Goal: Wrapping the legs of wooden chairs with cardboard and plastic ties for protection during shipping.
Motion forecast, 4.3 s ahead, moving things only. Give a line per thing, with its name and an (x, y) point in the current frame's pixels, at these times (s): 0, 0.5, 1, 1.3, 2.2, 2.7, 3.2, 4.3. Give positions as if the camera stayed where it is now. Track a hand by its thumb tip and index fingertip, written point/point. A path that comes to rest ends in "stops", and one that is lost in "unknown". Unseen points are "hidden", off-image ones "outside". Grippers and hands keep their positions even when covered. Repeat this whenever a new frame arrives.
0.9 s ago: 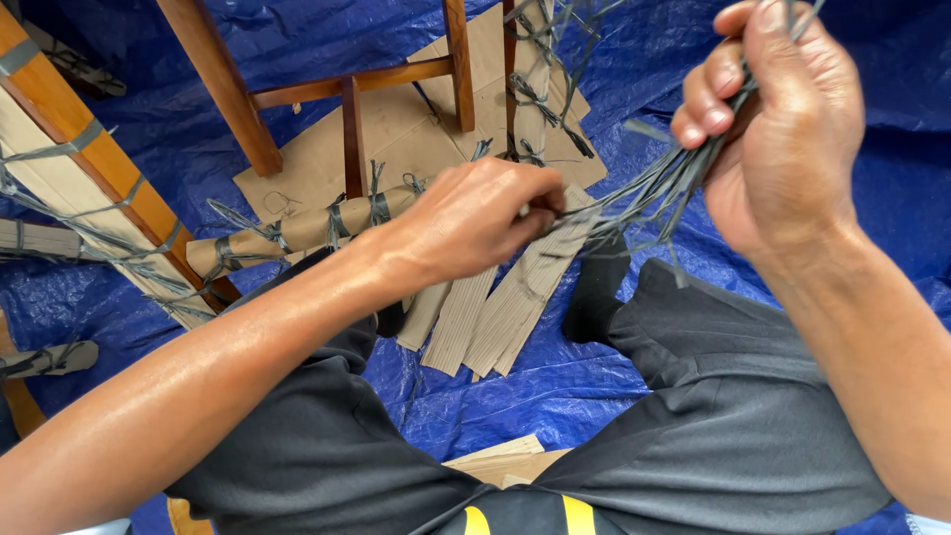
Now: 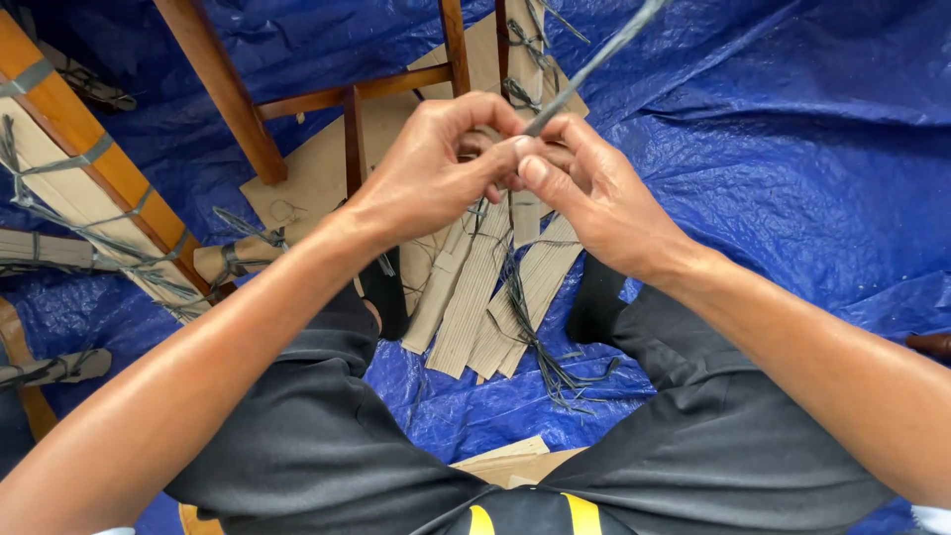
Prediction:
single gray plastic tie: (562, 98) (627, 126) (532, 196) (537, 194) (506, 228) (508, 225) (504, 223) (512, 201)
left hand: (531, 142)/(526, 150) (520, 229)/(517, 221) (492, 219)/(483, 211) (488, 206)/(494, 210) (497, 239)/(495, 244) (527, 256)/(523, 260) (525, 244)/(520, 246) (509, 209)/(509, 206)
right hand: (530, 163)/(515, 147) (648, 147)/(658, 158) (530, 194)/(518, 182) (555, 197)/(564, 193) (524, 229)/(525, 218) (516, 226)/(517, 209) (519, 218)/(510, 210) (532, 214)/(522, 203)

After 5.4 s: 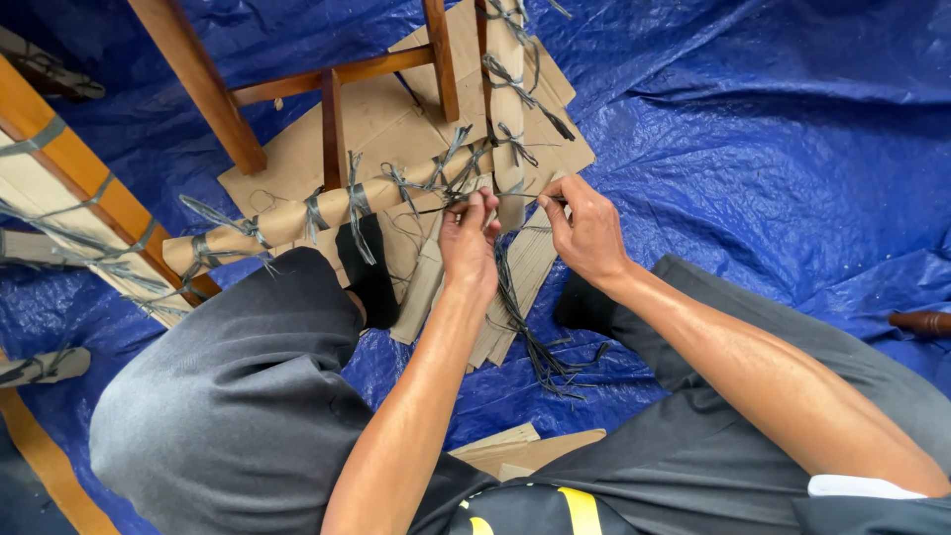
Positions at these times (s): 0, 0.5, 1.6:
left hand: (474, 194)/(475, 196) (472, 192)/(472, 190) (509, 194)/(509, 198)
right hand: (543, 197)/(549, 195) (528, 203)/(543, 179) (531, 201)/(522, 210)

